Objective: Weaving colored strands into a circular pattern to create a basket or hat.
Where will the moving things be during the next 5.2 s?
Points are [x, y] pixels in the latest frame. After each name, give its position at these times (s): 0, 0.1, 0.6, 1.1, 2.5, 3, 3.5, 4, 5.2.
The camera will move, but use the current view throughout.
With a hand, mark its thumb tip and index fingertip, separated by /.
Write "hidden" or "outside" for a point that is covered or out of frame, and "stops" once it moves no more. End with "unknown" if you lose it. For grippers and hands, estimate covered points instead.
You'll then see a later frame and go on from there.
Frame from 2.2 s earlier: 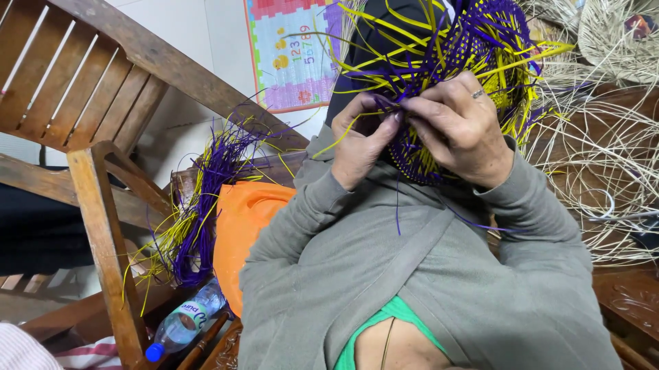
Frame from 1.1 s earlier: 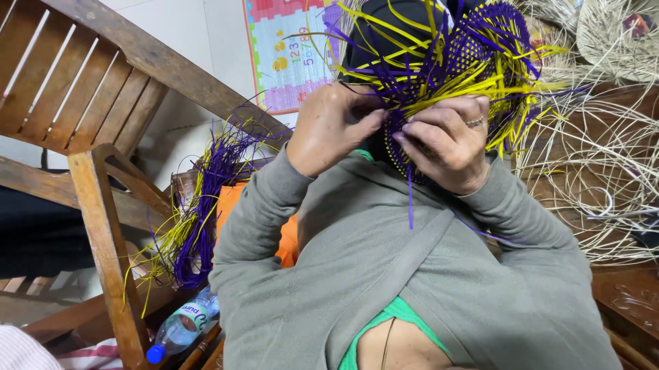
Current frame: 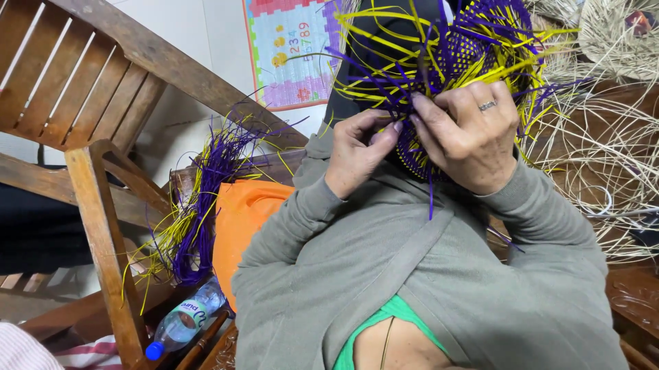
purple and yellow woven hat: [468, 77] [469, 77] [473, 81] [477, 83] [475, 80] [475, 80] [463, 90] [470, 87] [469, 77]
left hand: [397, 130]/[397, 127] [398, 133]/[400, 127] [406, 143]/[408, 135] [406, 138]/[407, 134] [402, 139]/[405, 124] [403, 137]/[404, 125] [396, 130]/[393, 136] [395, 125]/[393, 132] [397, 126]/[386, 136]
right hand: [416, 108]/[417, 99] [415, 111]/[419, 106] [434, 130]/[440, 117] [439, 108]/[455, 108] [432, 119]/[416, 117] [421, 112]/[413, 109] [514, 59]/[523, 58] [617, 122]/[621, 119] [399, 101]/[395, 102]

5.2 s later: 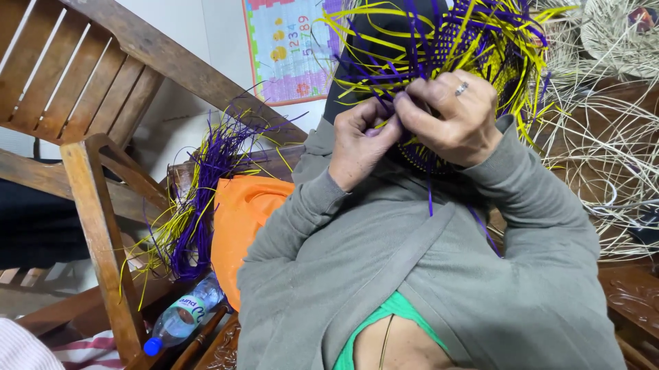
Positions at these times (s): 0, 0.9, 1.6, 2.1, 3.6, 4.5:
left hand: [398, 122]/[386, 132] [383, 126]/[386, 121] [381, 119]/[385, 116] [387, 112]/[388, 107] [387, 116]/[387, 116] [385, 116]/[390, 114]
right hand: [401, 96]/[396, 98] [409, 120]/[411, 107] [396, 99]/[385, 97] [401, 121]/[397, 125] [412, 130]/[406, 102] [404, 101]/[410, 102]

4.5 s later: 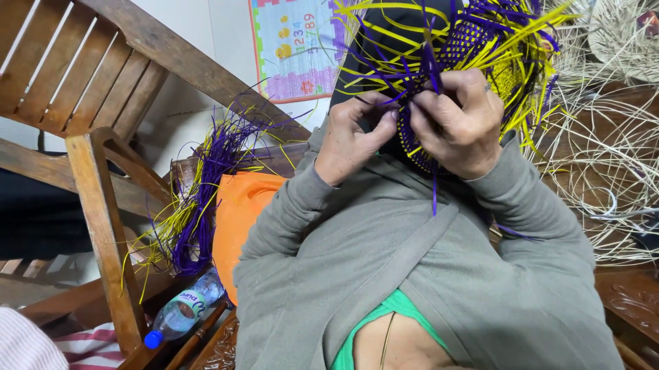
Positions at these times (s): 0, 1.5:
left hand: [392, 115]/[398, 113] [270, 137]/[357, 87]

